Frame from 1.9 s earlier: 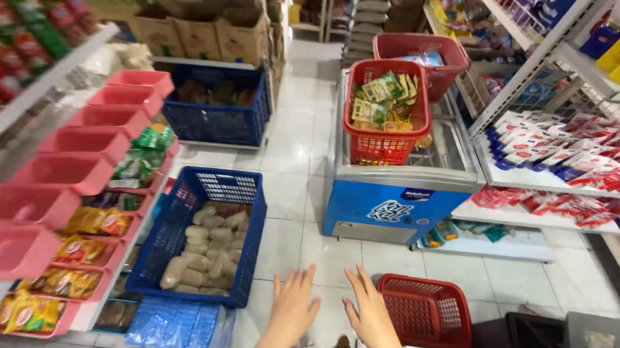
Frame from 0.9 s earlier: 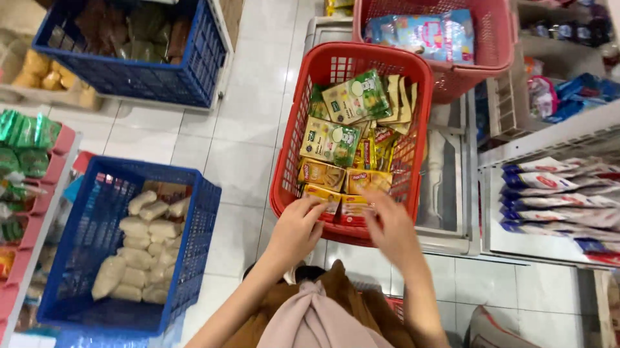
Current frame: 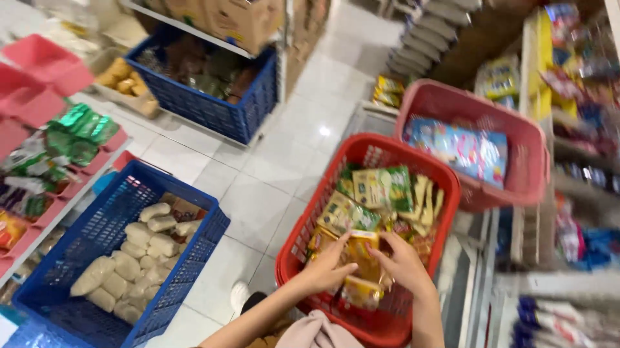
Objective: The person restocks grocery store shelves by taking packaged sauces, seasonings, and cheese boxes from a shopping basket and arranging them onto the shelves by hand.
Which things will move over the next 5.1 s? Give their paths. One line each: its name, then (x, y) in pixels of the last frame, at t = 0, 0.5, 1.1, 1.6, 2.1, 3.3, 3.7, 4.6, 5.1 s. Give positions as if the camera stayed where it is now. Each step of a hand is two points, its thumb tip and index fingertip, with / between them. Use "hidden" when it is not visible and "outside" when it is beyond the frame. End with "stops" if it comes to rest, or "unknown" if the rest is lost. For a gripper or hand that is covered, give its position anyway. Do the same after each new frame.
yellow Prochiz cheese box: (362, 253) (290, 265) outside outside outside hidden hidden hidden hidden
left hand: (353, 267)/(347, 235) (269, 251)/(300, 247) outside outside outside unknown
right hand: (373, 254)/(376, 239) (303, 258)/(319, 224) outside outside outside unknown

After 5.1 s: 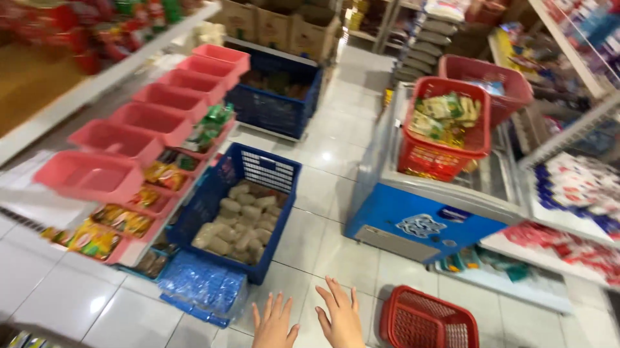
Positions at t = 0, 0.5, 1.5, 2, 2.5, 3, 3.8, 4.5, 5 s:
yellow Prochiz cheese box: hidden (407, 116) (407, 116) (407, 136) (417, 90) (341, 179) (328, 323) outside outside
left hand: (298, 328)/(289, 298) (335, 256)/(333, 235) (403, 133)/(406, 120) (414, 137)/(403, 123) (407, 95)/(409, 93) (326, 188)/(330, 167) outside/(307, 331) outside outside
right hand: (319, 311)/(320, 290) (365, 262)/(368, 249) (425, 125)/(423, 120) (410, 141)/(409, 134) (400, 106)/(395, 97) (336, 161)/(317, 145) (326, 310)/(318, 332) outside outside

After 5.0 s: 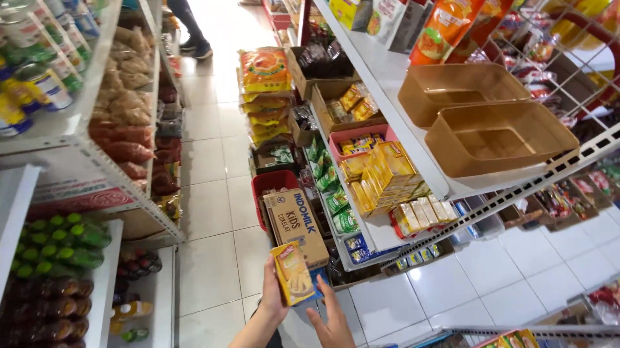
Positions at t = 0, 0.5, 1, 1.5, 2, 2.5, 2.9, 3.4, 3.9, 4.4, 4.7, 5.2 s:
yellow Prochiz cheese box: (294, 274) (335, 231) (342, 195) (355, 181) (355, 189) stops
left hand: (271, 256)/(296, 251) (327, 202)/(334, 196) (337, 155)/(336, 151) (345, 163)/(349, 144) (336, 158)/(341, 140) (333, 287)/(348, 289) outside outside outside unknown
right hand: (307, 310)/(321, 278) (334, 234)/(359, 210) (342, 179)/(358, 167) (348, 172)/(355, 169) (339, 222)/(346, 217) (359, 319)/(368, 314) outside outside outside unknown

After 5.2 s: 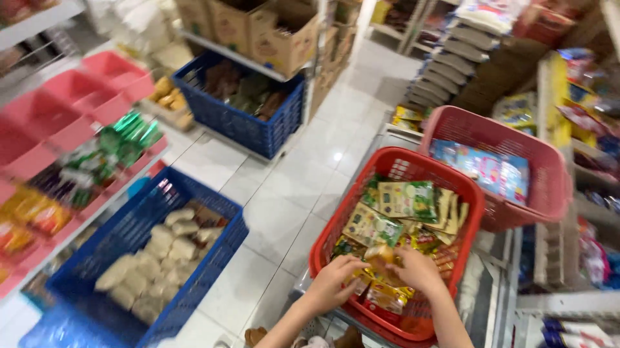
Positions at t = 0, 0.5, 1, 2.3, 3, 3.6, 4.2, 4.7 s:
yellow Prochiz cheese box: (382, 259) (265, 291) outside outside outside outside outside outside
left hand: (356, 282)/(364, 266) (216, 292)/(253, 276) outside outside outside outside outside outside
right hand: (392, 266)/(396, 255) (251, 302)/(251, 288) outside outside outside outside outside outside

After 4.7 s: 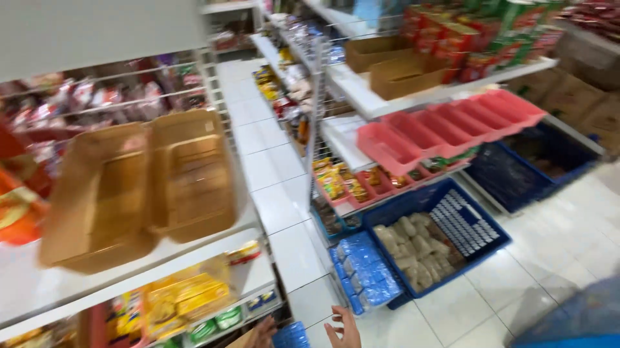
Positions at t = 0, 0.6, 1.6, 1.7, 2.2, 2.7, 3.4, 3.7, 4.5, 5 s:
yellow, white and red cheese box: hidden hidden outside outside outside outside outside outside (598, 327) outside
left hand: (275, 315)/(268, 300) (427, 334)/(425, 317) outside outside outside outside outside outside outside/(575, 337) outside
right hand: (323, 321)/(331, 303) outside/(491, 342) outside outside outside outside outside outside outside outside/(503, 343)

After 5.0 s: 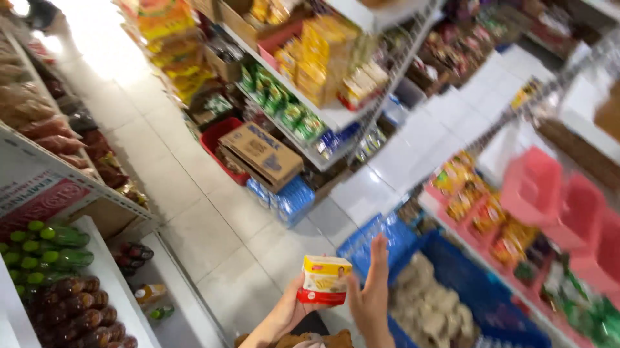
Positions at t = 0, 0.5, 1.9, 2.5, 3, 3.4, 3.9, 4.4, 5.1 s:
yellow, white and red cheese box: (325, 280) (300, 191) (331, 111) hidden hidden hidden hidden hidden hidden
left hand: (302, 271)/(325, 262) (281, 187)/(301, 189) (328, 120)/(336, 109) (340, 233)/(359, 233) outside outside outside outside outside
right hand: (343, 274)/(367, 241) (314, 187)/(319, 172) (343, 139)/(359, 137) (341, 316)/(352, 322) outside outside outside outside outside

